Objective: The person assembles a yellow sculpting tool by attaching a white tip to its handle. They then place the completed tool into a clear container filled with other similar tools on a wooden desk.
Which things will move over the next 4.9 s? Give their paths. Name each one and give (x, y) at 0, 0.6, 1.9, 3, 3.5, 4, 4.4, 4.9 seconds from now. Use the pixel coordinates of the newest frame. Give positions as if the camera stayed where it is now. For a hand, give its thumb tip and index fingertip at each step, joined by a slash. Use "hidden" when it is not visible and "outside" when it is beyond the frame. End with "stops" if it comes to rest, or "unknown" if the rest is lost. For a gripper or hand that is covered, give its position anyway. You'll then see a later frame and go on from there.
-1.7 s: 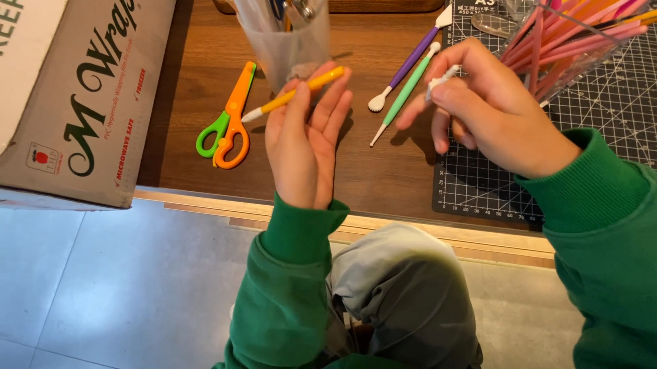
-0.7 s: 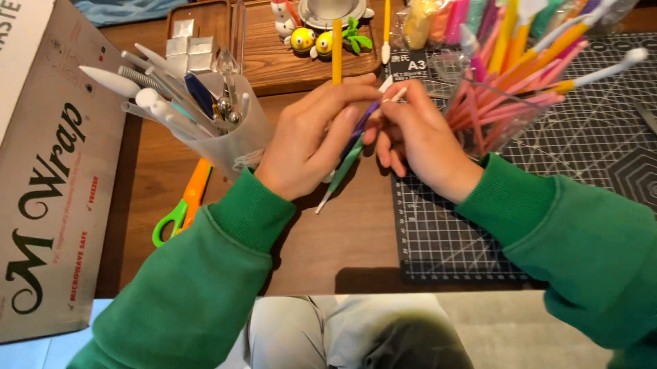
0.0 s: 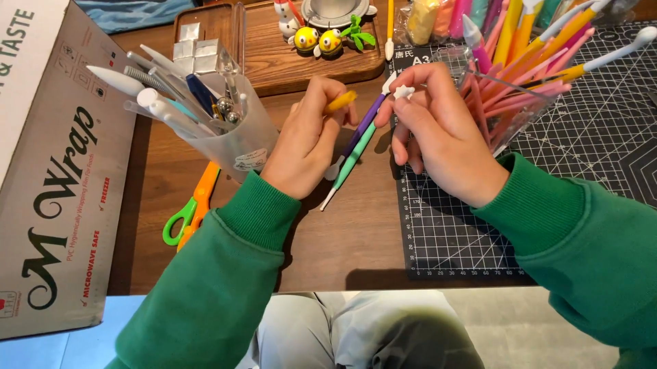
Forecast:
yellow sculpting tool handle: (342, 101) (338, 123) (359, 116) (358, 121) (363, 128) (368, 133) (370, 138) (373, 143)
white cone tool tip: (403, 93) (385, 124) (405, 106) (393, 120) (397, 132) (394, 133) (393, 138) (392, 143)
left hand: (328, 119)/(346, 111) (316, 138)/(334, 127) (365, 123)/(340, 136) (364, 127)/(338, 141) (369, 136)/(342, 146) (371, 141)/(345, 138) (373, 144)/(344, 141) (377, 146)/(342, 144)
right hand: (399, 99)/(396, 93) (388, 131)/(392, 106) (411, 112)/(409, 97) (404, 125)/(392, 120) (407, 133)/(393, 145) (395, 141)/(402, 132) (395, 145)/(398, 135) (395, 148)/(379, 112)

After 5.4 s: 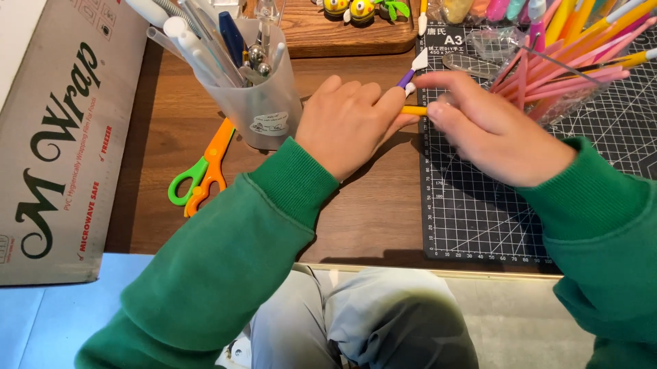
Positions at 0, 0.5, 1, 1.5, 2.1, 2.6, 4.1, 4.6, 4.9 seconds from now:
yellow sculpting tool handle: (413, 110) (413, 119) (413, 123) (414, 105) (384, 81) hidden (385, 92) stops
white cone tool tip: (436, 121) (445, 122) (437, 126) (456, 101) (394, 68) hidden hidden hidden (396, 65)
mint green ball-tip sculpting tool: (409, 90) (409, 90) (409, 90) (409, 90) (385, 158) (415, 94) (400, 88) outside outside
left hand: (414, 116)/(384, 110) (414, 127)/(381, 116) (414, 129)/(371, 124) (411, 112)/(383, 101) (381, 106)/(385, 90) (397, 87)/(423, 63) (345, 42)/(364, 63) (395, 57)/(428, 66) (402, 107)/(400, 80)
right hand: (433, 112)/(413, 88) (437, 140)/(481, 140) (439, 110)/(469, 154) (445, 117)/(434, 128) (388, 153)/(387, 143) (421, 109)/(421, 101) (427, 115)/(404, 115) outside unknown

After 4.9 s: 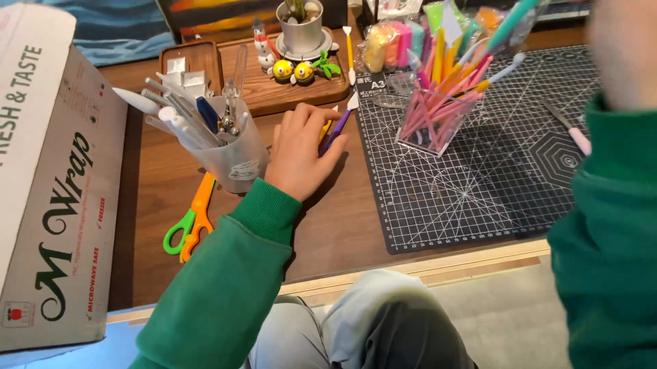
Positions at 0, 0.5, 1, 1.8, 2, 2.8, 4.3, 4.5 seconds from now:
yellow sculpting tool handle: (325, 129) (325, 129) (320, 121) (312, 108) (317, 110) (322, 106) (329, 110) (331, 108)
white cone tool tip: (335, 110) (335, 110) (333, 94) (328, 61) (336, 71) (340, 74) (349, 81) (350, 82)
mint green ball-tip sculpting tool: (443, 98) (449, 113) stops
purple sculpting tool: (337, 128) (337, 128) (333, 117) (354, 92) (370, 101) (461, 70) hidden (454, 88)
left hand: (344, 139)/(338, 120) (339, 144)/(332, 125) (315, 144)/(322, 125) (334, 117)/(315, 81) (343, 127)/(325, 93) (323, 115)/(328, 97) (328, 119)/(334, 105) (328, 120)/(334, 104)

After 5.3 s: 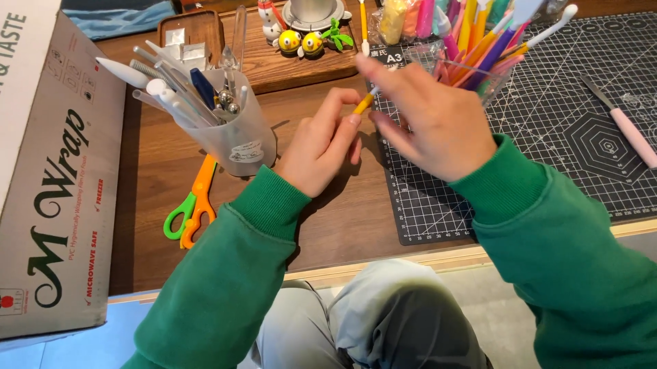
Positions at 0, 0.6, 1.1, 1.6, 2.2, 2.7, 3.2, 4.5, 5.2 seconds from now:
yellow sculpting tool handle: (364, 103) (380, 68) (379, 83) (376, 84) (382, 85) (631, 20) (593, 14) (502, 37) (490, 53)
white cone tool tip: (376, 89) (357, 129) hidden hidden hidden (534, 23) (500, 42) hidden hidden
left hand: (356, 117)/(363, 111) (330, 103)/(334, 96) (329, 115)/(338, 108) (336, 118)/(341, 114) (345, 117)/(344, 116) (355, 110)/(350, 122) (354, 110)/(350, 125) (354, 119)/(351, 128) (356, 119)/(351, 130)
right hand: (374, 109)/(362, 61) (347, 111)/(338, 129) (342, 125)/(351, 126) (344, 126)/(354, 126) (348, 125)/(357, 128) outside/(594, 24) (603, 8)/(548, 18) outside (504, 5)/(514, 6)

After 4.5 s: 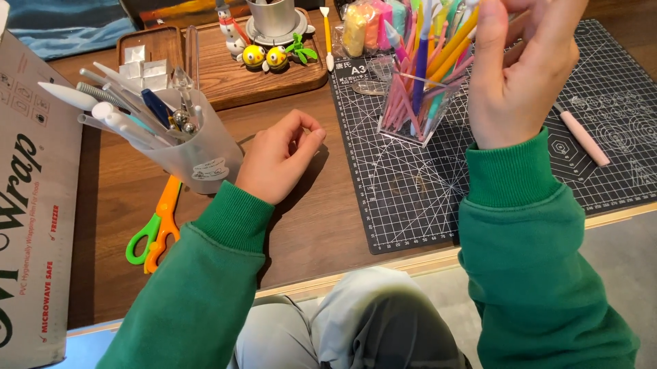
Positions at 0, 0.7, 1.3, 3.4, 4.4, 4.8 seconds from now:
yellow sculpting tool handle: (452, 51) (443, 66) (455, 63) hidden hidden hidden
yellow sculpting tool with white paddle ends: (327, 37) (327, 37) (327, 37) (327, 37) (326, 33) (334, 53)
left hand: (319, 133)/(317, 142) (321, 132)/(318, 144) (322, 135)/(317, 145) (308, 144)/(300, 148) (303, 147)/(292, 150) (300, 147)/(291, 150)
right hand: (497, 1)/outside (449, 22)/(458, 23) (566, 67)/(570, 59) outside (328, 68)/(333, 58) (323, 75)/(329, 81)

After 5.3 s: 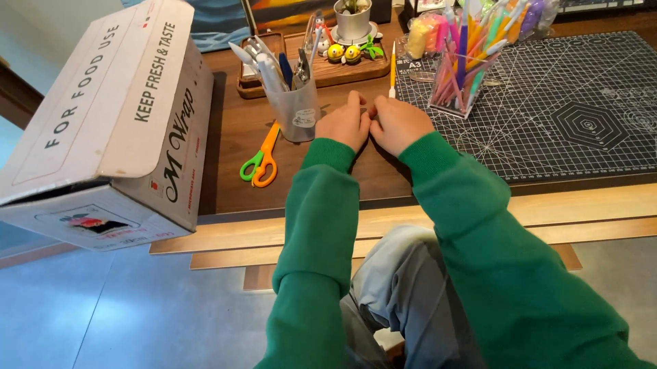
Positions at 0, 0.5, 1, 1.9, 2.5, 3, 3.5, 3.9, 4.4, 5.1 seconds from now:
yellow sculpting tool with white paddle ends: (393, 70) (389, 83) (391, 92) (390, 90) (392, 89) (393, 89) (393, 88) (394, 88) (389, 89) (382, 92)
clear plastic spatula tool: (431, 77) (431, 77) (431, 77) (531, 72) (623, 45) (606, 60) (567, 70) (557, 70) (554, 71) hidden
left hand: (363, 114)/(359, 107) (363, 116)/(362, 107) (388, 123)/(370, 113) (379, 119)/(368, 118) (380, 119)/(369, 118) (380, 120)/(370, 116) (380, 121)/(371, 116) (379, 121)/(371, 116) (379, 119)/(367, 118) (375, 119)/(366, 118)
right hand: (375, 122)/(379, 115) (374, 125)/(366, 111) (532, 91)/(519, 90) (573, 81)/(570, 80) (574, 87)/(578, 71) (560, 90)/(553, 89) (525, 111)/(526, 98) (518, 113)/(519, 104) (520, 113)/(516, 107) unknown

